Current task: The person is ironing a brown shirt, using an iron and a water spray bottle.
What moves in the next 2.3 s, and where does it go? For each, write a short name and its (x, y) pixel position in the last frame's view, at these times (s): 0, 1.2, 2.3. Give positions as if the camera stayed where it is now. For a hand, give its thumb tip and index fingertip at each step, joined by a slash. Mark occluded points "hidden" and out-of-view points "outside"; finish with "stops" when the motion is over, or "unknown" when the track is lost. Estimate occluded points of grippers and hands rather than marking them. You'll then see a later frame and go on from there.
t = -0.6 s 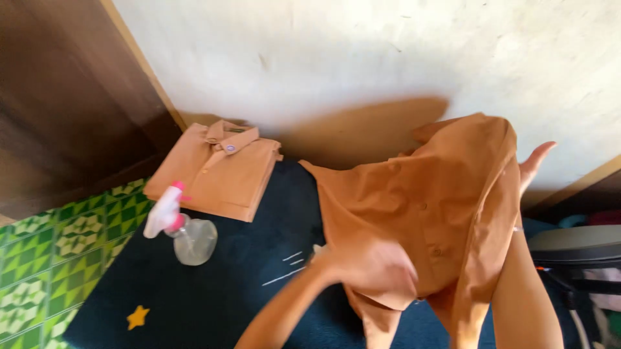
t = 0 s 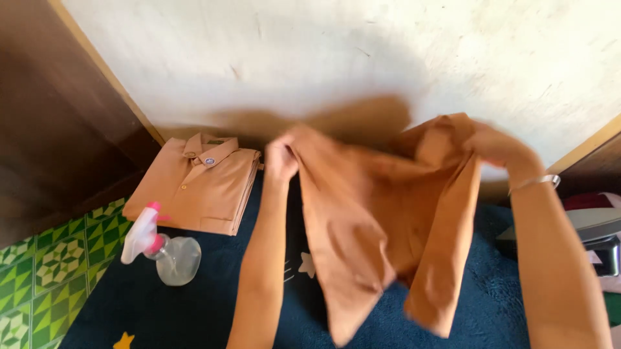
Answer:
unfolded brown shirt: (388, 208) (344, 182) (320, 138)
left hand: (290, 134)/(294, 128) (227, 126)/(242, 109) (272, 112)/(273, 109)
right hand: (456, 145)/(442, 123) (399, 226)/(383, 230) (449, 141)/(449, 140)

